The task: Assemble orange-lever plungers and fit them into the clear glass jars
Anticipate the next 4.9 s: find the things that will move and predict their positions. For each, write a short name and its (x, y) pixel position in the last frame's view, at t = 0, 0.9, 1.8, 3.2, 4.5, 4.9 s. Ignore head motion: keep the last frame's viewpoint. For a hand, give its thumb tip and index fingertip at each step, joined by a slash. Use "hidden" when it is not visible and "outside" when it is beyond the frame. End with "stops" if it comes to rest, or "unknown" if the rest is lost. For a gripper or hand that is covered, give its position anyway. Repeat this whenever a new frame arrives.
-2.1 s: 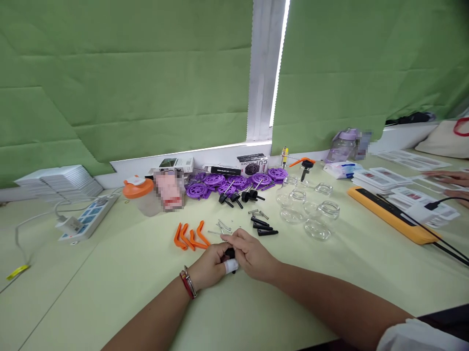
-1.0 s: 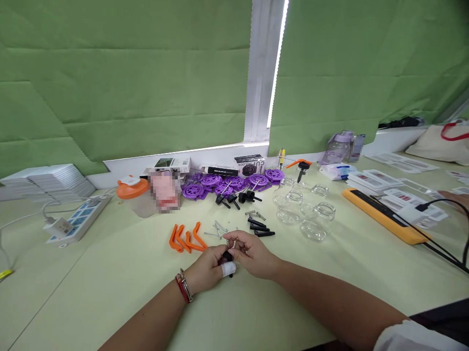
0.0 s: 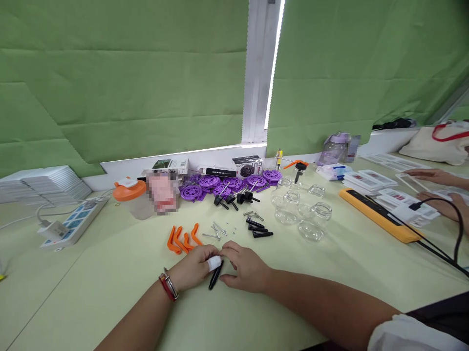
black plastic spout tube: (215, 276) (200, 289) stops
black plastic spout tube: (262, 234) (246, 234) (240, 250) (226, 260) stops
left hand: (223, 259)/(220, 266) (206, 265)/(201, 270) (224, 258)/(230, 244) (230, 263)/(233, 265) stops
right hand: (222, 285)/(215, 257) (243, 238)/(241, 238) (244, 252)/(241, 252) (255, 218)/(253, 220) (236, 246)/(231, 251) (232, 254)/(225, 258)

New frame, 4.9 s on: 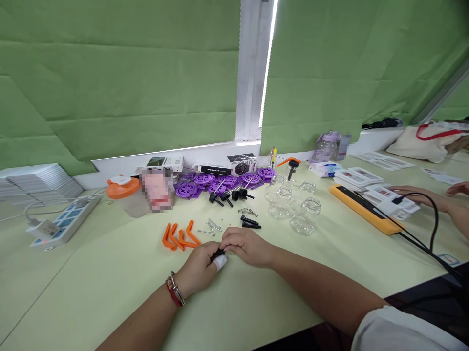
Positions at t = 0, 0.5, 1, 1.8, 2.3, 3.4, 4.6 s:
black plastic spout tube: (218, 253) (218, 252) (218, 252) (216, 254) (217, 253) (214, 257) (199, 276)
left hand: (225, 256)/(225, 261) (225, 257)/(223, 263) (224, 258)/(223, 263) (225, 258)/(224, 263) (224, 258)/(222, 263) (219, 251)/(221, 257) (193, 255)/(189, 259)
right hand: (226, 248)/(219, 253) (259, 215)/(253, 214) (243, 220)/(238, 210) (226, 250)/(220, 241) (224, 245)/(224, 233) (224, 269)/(212, 245) (199, 291)/(201, 256)

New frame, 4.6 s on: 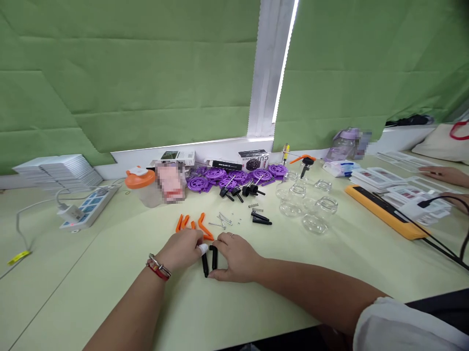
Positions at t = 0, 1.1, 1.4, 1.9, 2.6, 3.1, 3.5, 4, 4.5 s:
black plastic spout tube: (262, 221) (257, 224) (238, 237) (231, 241) stops
left hand: (204, 245)/(201, 249) (226, 242)/(226, 244) (229, 242)/(238, 230) (234, 245)/(237, 243) (236, 248)/(239, 243) (236, 249)/(239, 246) stops
right hand: (210, 279)/(212, 247) (260, 229)/(260, 227) (241, 245)/(239, 242) (261, 216)/(260, 213) (259, 209)/(257, 211) (259, 211)/(257, 213) (253, 212)/(251, 214) (236, 242)/(232, 243) (235, 244)/(233, 244)

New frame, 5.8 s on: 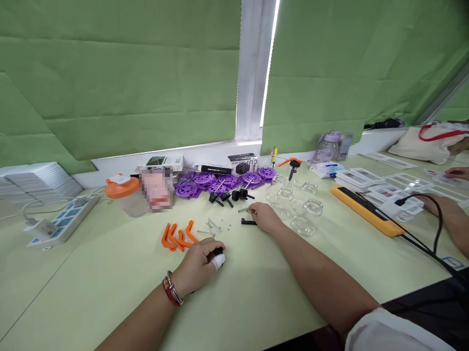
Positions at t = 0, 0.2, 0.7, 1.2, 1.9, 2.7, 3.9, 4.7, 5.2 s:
black plastic spout tube: (216, 253) (217, 252) (216, 251) (216, 251) (214, 253) (206, 265) (206, 265) hidden hidden
black plastic spout tube: (248, 222) (248, 222) (248, 222) (248, 222) (248, 222) (248, 222) (248, 222) (220, 251) (219, 251)
small metal spring: (251, 210) (250, 206) (222, 240) (220, 242) hidden hidden hidden hidden hidden
left hand: (223, 256)/(227, 255) (224, 256)/(228, 255) (223, 254)/(229, 243) (222, 256)/(222, 227) (216, 251)/(216, 226) (197, 234)/(195, 224) (201, 237)/(199, 225) (226, 256)/(229, 253) (226, 256)/(225, 257)
right hand: (256, 214)/(249, 212) (255, 210)/(247, 205) (224, 245)/(217, 235) (226, 245)/(218, 238) (225, 273)/(211, 245) (203, 297)/(205, 254) (245, 216)/(241, 217) (227, 262)/(224, 254) (246, 217)/(244, 216)

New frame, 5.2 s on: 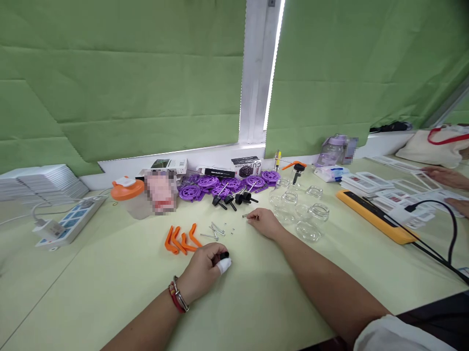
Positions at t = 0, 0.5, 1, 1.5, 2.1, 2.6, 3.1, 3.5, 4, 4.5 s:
right hand: (250, 220)/(247, 219) (248, 221)/(245, 220) (245, 220)/(242, 220) (240, 219)/(238, 223) (239, 219)/(236, 223) (241, 221)/(240, 222) (242, 222)/(241, 218) (241, 221)/(239, 223) (227, 255)/(221, 253) (233, 240)/(228, 237)

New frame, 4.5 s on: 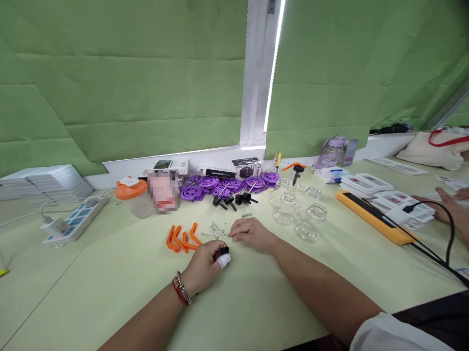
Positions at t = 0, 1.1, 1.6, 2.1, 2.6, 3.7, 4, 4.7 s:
black plastic spout tube: (223, 252) (223, 251) (223, 253) (223, 252) (223, 252) (224, 256) (223, 254) (215, 279)
small metal spring: (247, 215) (231, 240) hidden hidden hidden hidden hidden hidden
left hand: (230, 255)/(229, 257) (229, 256)/(228, 257) (230, 256)/(232, 256) (228, 256)/(228, 258) (228, 256)/(230, 253) (226, 252)/(231, 251) (223, 249)/(229, 248) (198, 251)/(199, 254)
right hand: (233, 238)/(228, 235) (234, 240)/(231, 238) (231, 251)/(223, 249) (234, 248)/(232, 247) (231, 244)/(222, 236) (234, 265)/(221, 251) (229, 266)/(218, 248) (222, 272)/(212, 263)

